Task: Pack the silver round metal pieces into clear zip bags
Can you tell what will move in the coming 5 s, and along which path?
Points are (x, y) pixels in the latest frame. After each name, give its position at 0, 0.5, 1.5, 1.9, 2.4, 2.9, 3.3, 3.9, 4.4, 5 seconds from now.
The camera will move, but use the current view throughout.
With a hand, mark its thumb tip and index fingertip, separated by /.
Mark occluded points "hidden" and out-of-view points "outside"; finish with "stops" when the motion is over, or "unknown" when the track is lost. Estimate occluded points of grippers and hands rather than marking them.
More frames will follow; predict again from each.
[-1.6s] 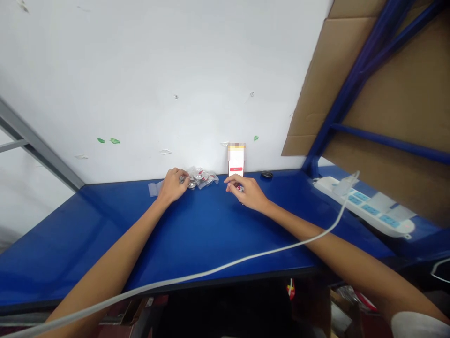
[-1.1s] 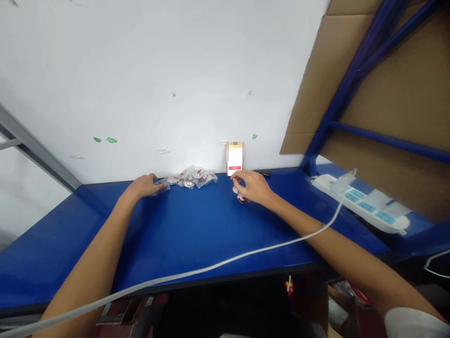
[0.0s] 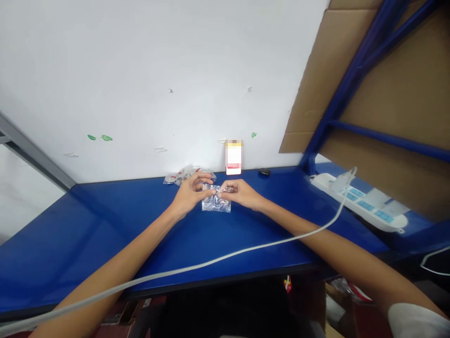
clear zip bag: (216, 199) (220, 194) (217, 200) (218, 206) (225, 209) (224, 207) (223, 203) (223, 203) (222, 199) (222, 192)
silver round metal piece: hidden hidden (236, 188) (225, 183) (215, 197) (212, 199) (213, 201) (221, 202) (221, 197) (220, 192)
left hand: (216, 192)/(212, 178) (211, 192)/(210, 179) (207, 196)/(206, 187) (208, 198)/(210, 201) (212, 199)/(217, 196) (214, 193)/(209, 201) (212, 195)/(208, 202) (218, 199)/(217, 204) (220, 193)/(219, 199) (217, 186)/(220, 185)
right hand: (216, 197)/(221, 195) (220, 189)/(226, 190) (237, 186)/(238, 188) (225, 182)/(227, 185) (219, 197)/(217, 197) (216, 202)/(214, 196) (222, 219)/(219, 195) (224, 219)/(215, 195) (223, 210)/(213, 185) (222, 202)/(222, 190)

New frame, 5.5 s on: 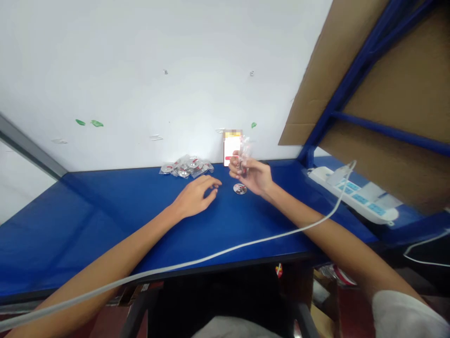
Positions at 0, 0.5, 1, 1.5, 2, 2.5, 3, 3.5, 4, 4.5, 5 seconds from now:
clear zip bag: (243, 157) (245, 166) (245, 169) (233, 177) (226, 184) (222, 197) (231, 188) (223, 185) (211, 184) (215, 181) (220, 182)
silver round metal piece: (240, 168) (244, 177) (246, 177) (240, 187) (226, 193) (230, 192) (234, 191) (223, 191) (214, 191) (215, 184) (219, 184)
silver round metal piece: (240, 189) (243, 191) (239, 192) (202, 163) (217, 173) (221, 192) (231, 188) (222, 189) (214, 190) (215, 183) (219, 183)
left hand: (216, 190)/(223, 185) (242, 190)/(241, 188) (238, 192)/(237, 192) (203, 161)/(198, 160) (216, 173)/(215, 169) (221, 183)/(224, 183) (220, 189)/(226, 184) (216, 174)/(218, 176) (205, 165)/(205, 162) (214, 174)/(214, 174) (209, 172)/(215, 174)
right hand: (242, 165)/(235, 156) (239, 174)/(235, 167) (240, 172)/(235, 167) (231, 186)/(225, 181) (229, 195)/(221, 196) (224, 190)/(218, 195) (228, 171)/(221, 188) (229, 184)/(210, 183) (216, 181)/(214, 179) (219, 174)/(226, 175) (225, 171)/(224, 171)

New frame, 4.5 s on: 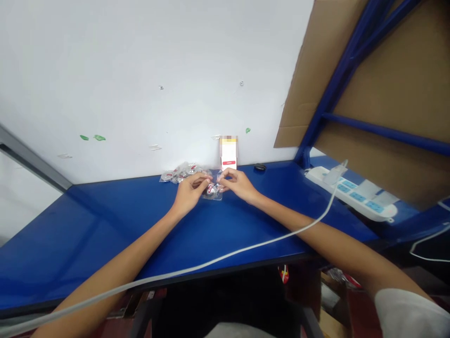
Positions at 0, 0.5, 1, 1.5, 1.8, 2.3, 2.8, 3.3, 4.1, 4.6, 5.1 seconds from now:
clear zip bag: (213, 186) (217, 187) (219, 188) (219, 191) (218, 192) (220, 189) (215, 187) (190, 186) (186, 177) (190, 175) (191, 176)
left hand: (212, 180)/(212, 180) (207, 178)/(213, 180) (212, 180)/(215, 179) (216, 186)/(215, 183) (215, 185)/(213, 184) (214, 184)/(209, 183) (214, 189)/(215, 188) (183, 194)/(187, 193) (185, 177)/(179, 186) (189, 176)/(183, 187) (189, 176)/(182, 186)
right hand: (216, 179)/(223, 180) (221, 176)/(221, 176) (226, 171)/(219, 174) (217, 183)/(217, 182) (218, 185)/(218, 182) (220, 184)/(220, 185) (219, 185)/(219, 185) (228, 179)/(222, 180) (231, 138)/(238, 138) (235, 143)/(240, 138) (235, 144)/(240, 139)

